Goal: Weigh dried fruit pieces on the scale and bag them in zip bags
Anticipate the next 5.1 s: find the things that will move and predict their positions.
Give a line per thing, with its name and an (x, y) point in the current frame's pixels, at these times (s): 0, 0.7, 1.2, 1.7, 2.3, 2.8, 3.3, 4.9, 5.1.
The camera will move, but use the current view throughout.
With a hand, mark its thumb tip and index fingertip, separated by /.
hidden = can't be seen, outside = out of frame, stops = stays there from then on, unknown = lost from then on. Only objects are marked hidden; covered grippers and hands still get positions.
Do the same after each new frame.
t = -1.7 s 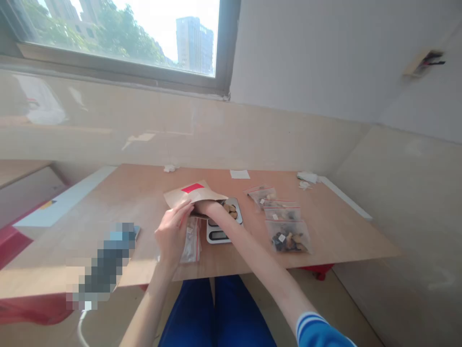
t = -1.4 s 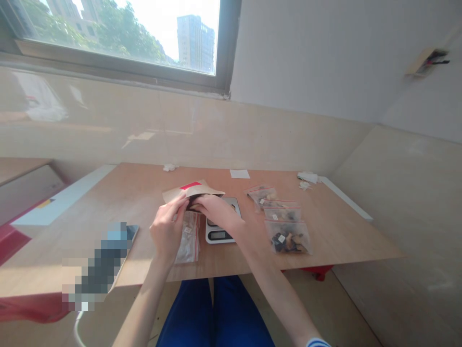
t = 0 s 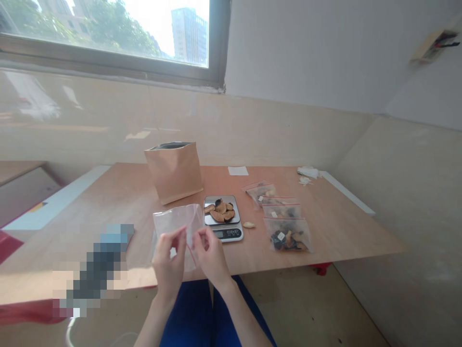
clear zip bag with red seal: (178, 231) (185, 217) (187, 216) (189, 217) (184, 220) (188, 221) (181, 223) (200, 220) (204, 233)
bunch of dried fruit slices: (221, 211) (219, 210) (223, 210) (230, 194) (189, 216) (191, 234) (185, 239) (200, 230) (203, 239)
left hand: (182, 235)/(183, 228) (168, 205)/(170, 210) (172, 207)/(172, 212) (177, 209)/(177, 211) (168, 214)/(169, 217) (175, 216)/(175, 220) (158, 220)/(159, 221) (178, 221)/(193, 216) (182, 217)/(182, 210)
right hand: (195, 233)/(192, 238) (214, 216)/(218, 202) (220, 213)/(219, 205) (224, 191)/(226, 188) (223, 206)/(219, 199) (211, 197)/(206, 203) (207, 211)/(205, 205) (207, 224)/(210, 210) (221, 222)/(219, 224)

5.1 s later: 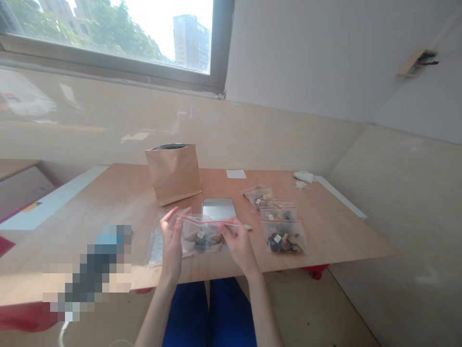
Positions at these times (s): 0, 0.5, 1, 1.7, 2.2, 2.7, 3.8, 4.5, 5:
clear zip bag with red seal: (204, 234) (221, 240) (222, 255) (223, 255) (220, 257) (224, 259) (219, 267) (218, 266) (225, 260)
bunch of dried fruit slices: (204, 238) (222, 243) (225, 259) (224, 259) (222, 259) (226, 263) (220, 271) (219, 272) (224, 264)
left hand: (182, 217)/(182, 211) (197, 229)/(200, 229) (195, 237)/(196, 238) (196, 240)/(196, 234) (191, 242)/(190, 245) (200, 249)/(204, 244) (211, 253)/(211, 255) (214, 254)/(215, 252) (209, 235)/(215, 248)
right hand: (220, 223)/(218, 225) (250, 226)/(239, 222) (255, 231)/(247, 232) (247, 235)/(239, 238) (243, 236)/(236, 238) (243, 240)/(235, 237) (227, 247)/(223, 251) (219, 251)/(218, 254) (248, 234)/(229, 250)

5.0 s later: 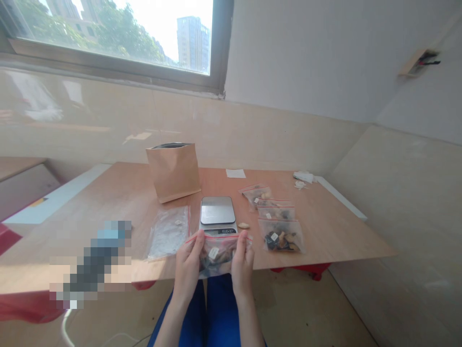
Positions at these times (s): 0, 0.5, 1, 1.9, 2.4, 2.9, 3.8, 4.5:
brown paper pouch with red label: (174, 173) (174, 173) (174, 173) (182, 199) (188, 208) (183, 200) (184, 191) (183, 194)
clear zip bag with red seal: (218, 254) (248, 203) stops
bunch of dried fruit slices: (217, 257) (248, 207) stops
handful of dried fruit slices: hidden hidden hidden hidden hidden (170, 218) (211, 208) (215, 208)
left hand: (205, 231)/(211, 244) (176, 217)/(195, 228) (172, 156)/(168, 151) (176, 217)/(179, 212) (186, 233)/(189, 226) (174, 216)/(176, 212) (169, 197)/(169, 194) (172, 206)/(172, 202)
right hand: (244, 231)/(224, 247) (267, 182)/(268, 187) (246, 224)/(238, 221) (187, 199)/(186, 202) unknown

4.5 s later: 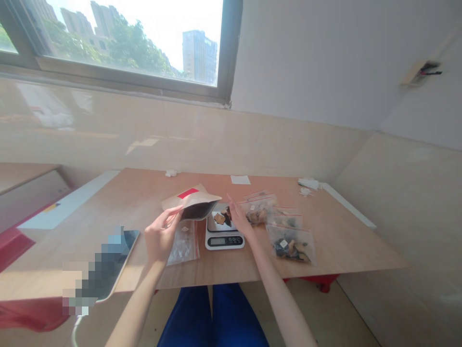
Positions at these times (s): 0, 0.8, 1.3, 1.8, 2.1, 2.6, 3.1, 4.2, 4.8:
brown paper pouch with red label: (192, 201) (192, 212) (191, 214) (189, 211) (190, 210) (189, 198) (189, 200) (176, 181) (176, 181)
handful of dried fruit slices: hidden hidden hidden hidden (206, 228) (220, 219) stops
left hand: (181, 212)/(181, 209) (185, 236)/(185, 229) (185, 237)/(184, 230) (183, 231)/(182, 225) (182, 226)/(181, 220) (173, 201)/(172, 199) (173, 205)/(171, 203) (160, 172)/(150, 165) (193, 232)/(194, 222)

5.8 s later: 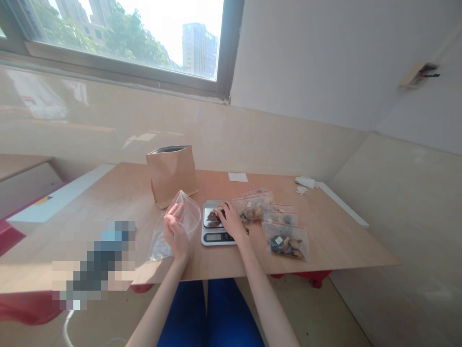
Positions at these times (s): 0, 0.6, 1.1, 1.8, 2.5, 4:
right hand: (219, 210)/(216, 204) (221, 209)/(217, 204) (251, 229)/(246, 223) (253, 237)/(246, 234) (251, 238)/(244, 237) (256, 237)/(252, 231)

